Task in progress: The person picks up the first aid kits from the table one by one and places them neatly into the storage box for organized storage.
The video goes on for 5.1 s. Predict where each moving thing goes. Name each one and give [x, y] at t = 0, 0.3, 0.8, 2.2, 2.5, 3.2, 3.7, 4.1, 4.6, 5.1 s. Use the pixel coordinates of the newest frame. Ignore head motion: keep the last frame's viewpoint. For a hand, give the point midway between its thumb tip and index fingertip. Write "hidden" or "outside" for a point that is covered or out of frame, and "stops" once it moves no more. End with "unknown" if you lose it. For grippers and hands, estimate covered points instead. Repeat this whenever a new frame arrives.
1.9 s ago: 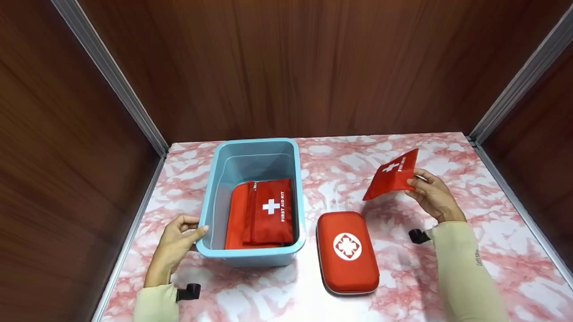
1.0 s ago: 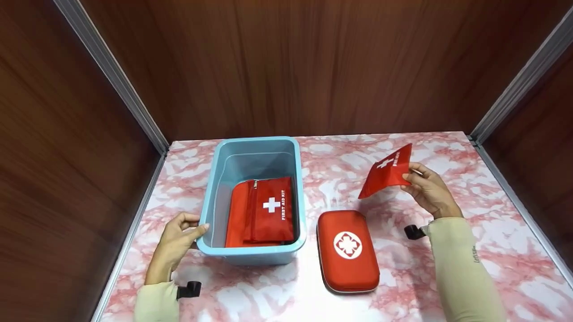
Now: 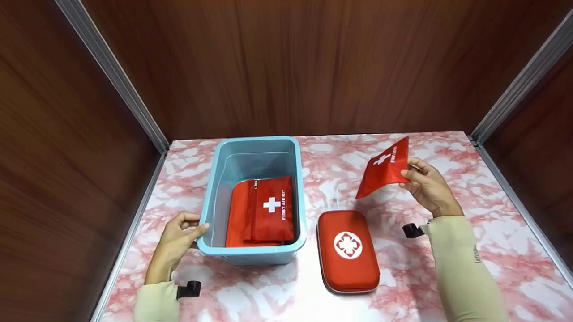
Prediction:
red soft first aid pouch: [384, 167] [381, 166] [376, 165] [355, 166] [351, 168] [342, 169] [336, 170] [331, 171] [325, 174] [317, 175]
right hand: [406, 164] [404, 162] [401, 161] [378, 161] [374, 162] [365, 165] [358, 165] [353, 165] [344, 168] [337, 169]

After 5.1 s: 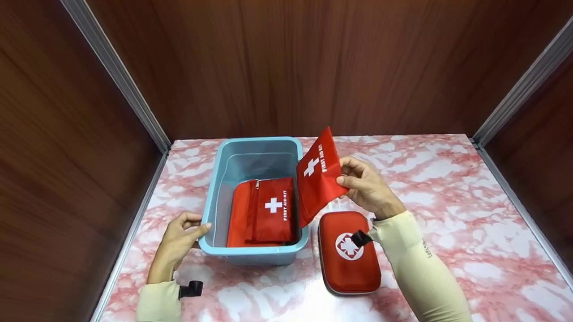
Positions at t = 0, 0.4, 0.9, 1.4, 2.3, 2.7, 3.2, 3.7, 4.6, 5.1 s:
red soft first aid pouch: [320, 176] [313, 180] [309, 183] [307, 184] [253, 215] stops
right hand: [340, 170] [332, 174] [326, 177] [325, 177] [330, 178] [335, 178] [342, 180] [350, 177] [367, 180] [375, 183]

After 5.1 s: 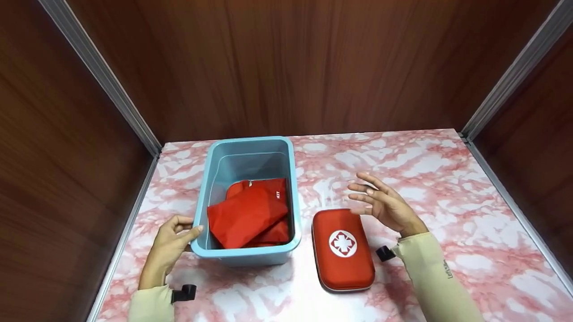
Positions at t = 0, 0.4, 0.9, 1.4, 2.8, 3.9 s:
right hand: [366, 180] [370, 184] [373, 189] [373, 197] [365, 214] [356, 215]

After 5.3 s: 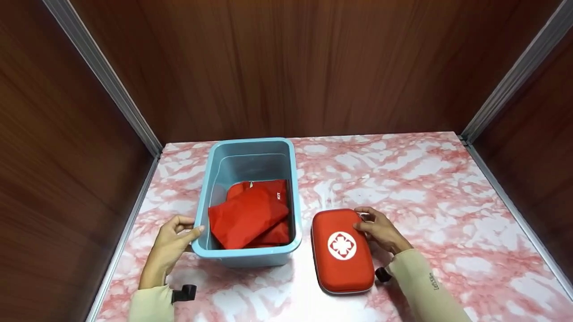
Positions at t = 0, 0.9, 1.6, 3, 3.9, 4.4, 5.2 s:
red hard-shell first aid case: [343, 250] [344, 240] [346, 219] [336, 189] [307, 184] [292, 188] [275, 192]
right hand: [357, 215] [360, 206] [366, 185] [359, 154] [331, 149] [314, 151] [296, 154]

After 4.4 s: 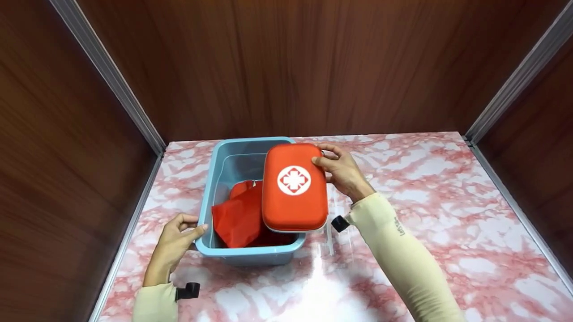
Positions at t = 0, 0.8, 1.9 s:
red hard-shell first aid case: [295, 187] [278, 191] [267, 189]
right hand: [318, 151] [299, 153] [322, 151]

